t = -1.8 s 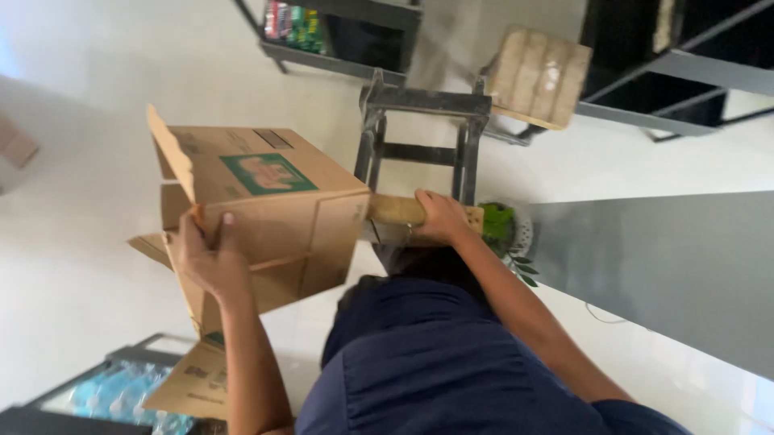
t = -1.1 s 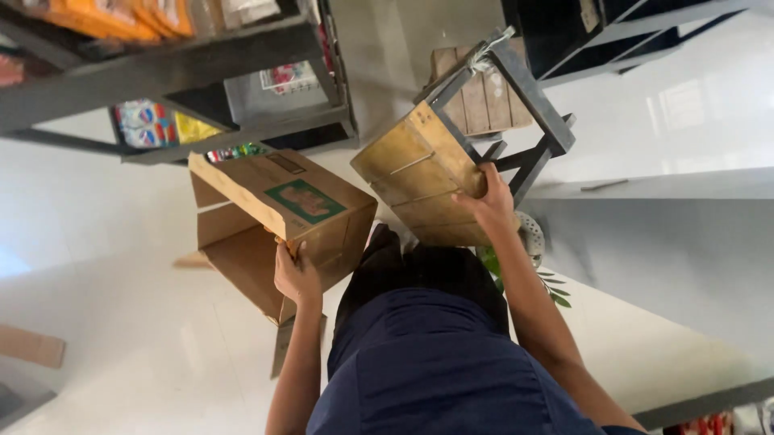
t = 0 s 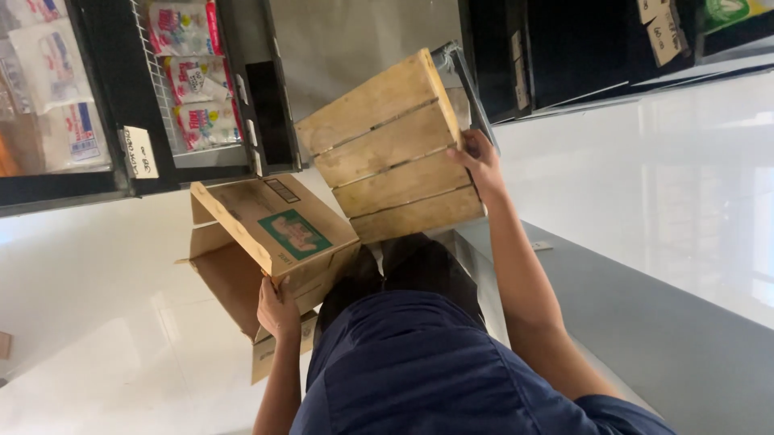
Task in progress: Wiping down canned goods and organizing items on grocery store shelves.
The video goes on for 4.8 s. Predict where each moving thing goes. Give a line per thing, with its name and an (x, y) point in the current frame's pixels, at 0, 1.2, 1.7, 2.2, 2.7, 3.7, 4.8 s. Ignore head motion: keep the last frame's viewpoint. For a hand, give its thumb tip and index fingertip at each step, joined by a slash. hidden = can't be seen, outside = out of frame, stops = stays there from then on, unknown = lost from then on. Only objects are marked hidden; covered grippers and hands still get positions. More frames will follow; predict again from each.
open cardboard box: (276, 251) (267, 253) (265, 257) (253, 267) (251, 266) (240, 281) (238, 279)
wooden-top stool with black legs: (393, 151) (449, 118) (419, 126) (409, 137) (397, 148) (436, 142) (427, 124)
orange patterned cloth: hidden (276, 269) (278, 277) (272, 273) (271, 276) (268, 296) (275, 293)
left hand: (285, 277)/(274, 276) (293, 272)/(279, 268) (292, 279)/(281, 277) (293, 296)/(286, 287) (293, 300)/(286, 292) (293, 327)/(289, 317) (295, 323)/(295, 312)
right hand: (449, 155)/(458, 139) (524, 126)/(517, 132) (370, 191)/(365, 167) (382, 206)/(384, 191) (371, 218)/(373, 207) (452, 166)/(442, 162) (445, 167)/(441, 156)

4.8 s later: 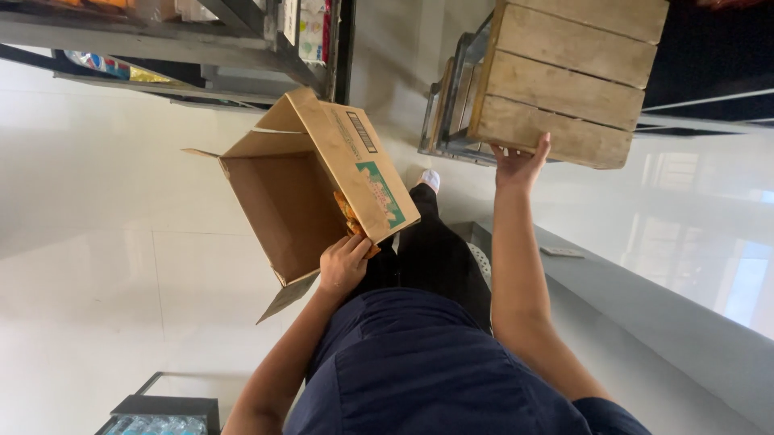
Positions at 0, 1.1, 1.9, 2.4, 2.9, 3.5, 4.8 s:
open cardboard box: (317, 193) (362, 187) (428, 233) (490, 211) (649, 119) (749, 84) (664, 74)
wooden-top stool with black legs: (562, 79) (562, 98) (767, 375) (767, 375) hidden hidden hidden
orange patterned cloth: (351, 217) (394, 233) (488, 291) (550, 350) (577, 210) (660, 136) (666, 172)
left hand: (363, 254)/(369, 242) (399, 274)/(406, 270) (500, 361)/(512, 351) (507, 393)/(542, 385) (521, 246)/(553, 216) (595, 144)/(649, 124) (598, 164)/(664, 153)
right hand: (549, 134)/(536, 126) (538, 161)/(527, 160) (522, 370)/(548, 279) (630, 339)/(639, 306) outside (727, 195)/outside (724, 177)/outside

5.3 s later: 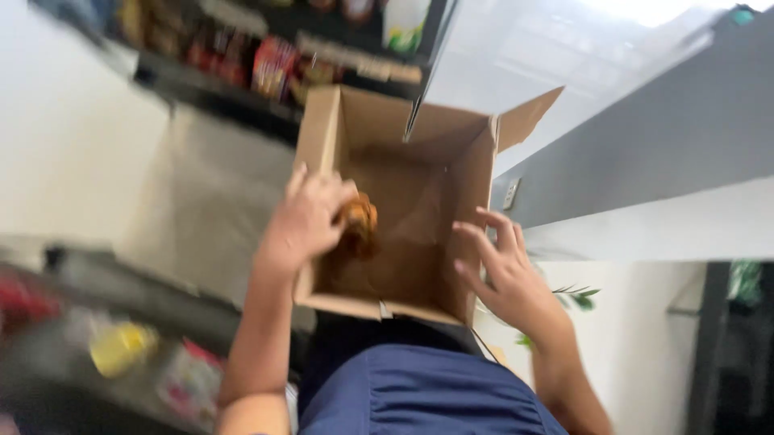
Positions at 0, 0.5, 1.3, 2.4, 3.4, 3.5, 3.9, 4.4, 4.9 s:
open cardboard box: (397, 205) (408, 212) (404, 203) (417, 210) stops
orange patterned cloth: (357, 221) (351, 211) (346, 234) (319, 232) (296, 237) (292, 235) (286, 240) stops
left hand: (348, 216)/(353, 192) (329, 190)/(339, 177) (320, 223)/(343, 217) (280, 217)/(303, 230) (260, 193)/(263, 214) (260, 193)/(268, 213) (195, 192)/(211, 203) (12, 175)/(19, 182) outside
right hand: (461, 258)/(460, 218) (447, 249)/(462, 210) (343, 241)/(383, 223) (274, 236)/(292, 239) (264, 237)/(275, 250) (261, 234)/(269, 249) (187, 225)/(200, 234) (47, 213)/(67, 219) outside

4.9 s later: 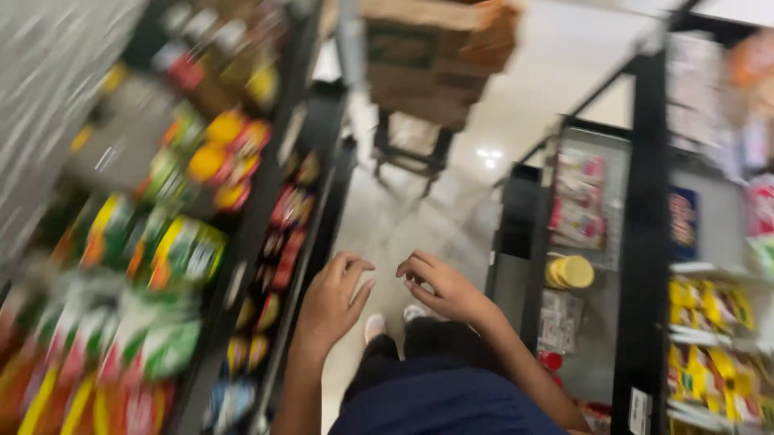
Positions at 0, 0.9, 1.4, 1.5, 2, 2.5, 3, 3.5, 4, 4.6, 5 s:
left hand: (373, 282)/(371, 268) outside outside outside outside outside outside outside outside outside outside
right hand: (410, 285)/(402, 275) outside outside outside outside outside outside outside outside outside outside

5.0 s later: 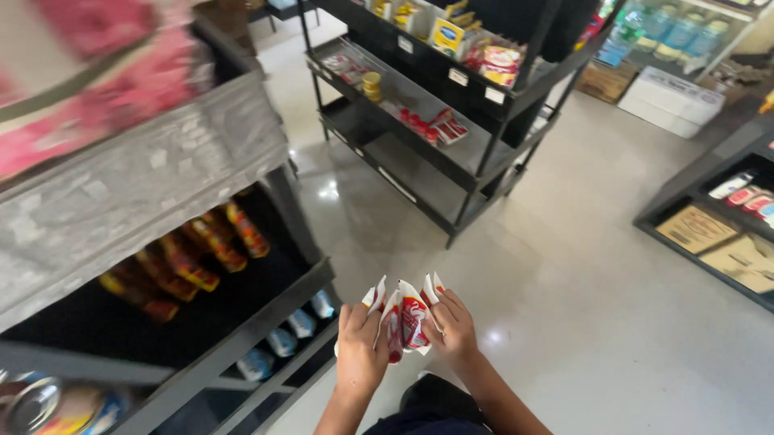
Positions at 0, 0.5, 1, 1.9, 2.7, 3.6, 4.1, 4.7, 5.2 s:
bunch of red-and-white soy sauce pouches: (380, 314) (483, 230) (473, 155) (294, 46) outside (209, 57) (198, 56) (185, 47) (184, 49)
bunch of red-and-white soy sauce pouches: (418, 314) (510, 243) (492, 168) (322, 35) outside outside (198, 8) (172, 54) (176, 57)
left hand: (385, 320)/(383, 316) (486, 230)/(489, 222) (478, 140)/(480, 137) (284, 27)/(279, 28) outside (212, 59)/(210, 63) (196, 61)/(196, 66) (197, 50)/(188, 54) (188, 55)/(190, 59)
right hand: (424, 318)/(435, 319) (518, 241)/(527, 239) (491, 161)/(501, 158) (324, 15)/(325, 15) outside outside outside (186, 47)/(185, 52) (190, 48)/(193, 54)

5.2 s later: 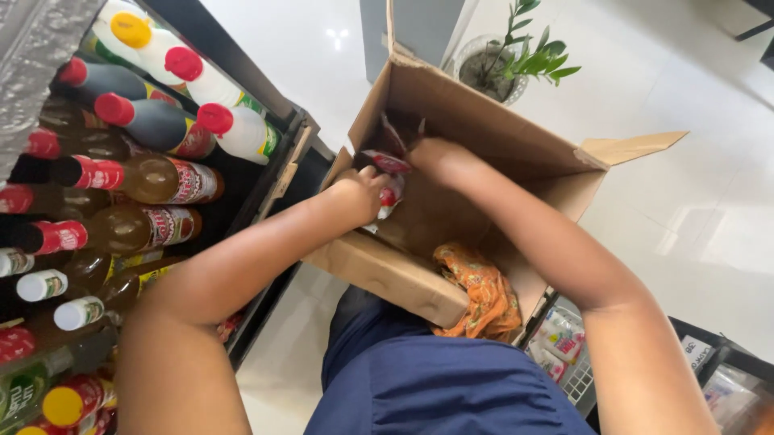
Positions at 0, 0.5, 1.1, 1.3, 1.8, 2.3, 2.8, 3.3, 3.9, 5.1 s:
bunch of red-and-white soy sauce pouches: (385, 191) (393, 190) (368, 234) (368, 234) hidden hidden hidden hidden hidden hidden
bunch of red-and-white soy sauce pouches: (397, 145) (401, 157) (392, 190) (392, 190) hidden hidden hidden hidden hidden hidden
left hand: (363, 214)/(368, 208) (387, 210)/(375, 192) (356, 358)/(345, 340) outside/(293, 418) outside outside outside outside outside outside
right hand: (422, 165)/(418, 168) (416, 211)/(407, 181) (426, 338)/(409, 292) (353, 400)/(331, 364) outside outside outside outside outside outside

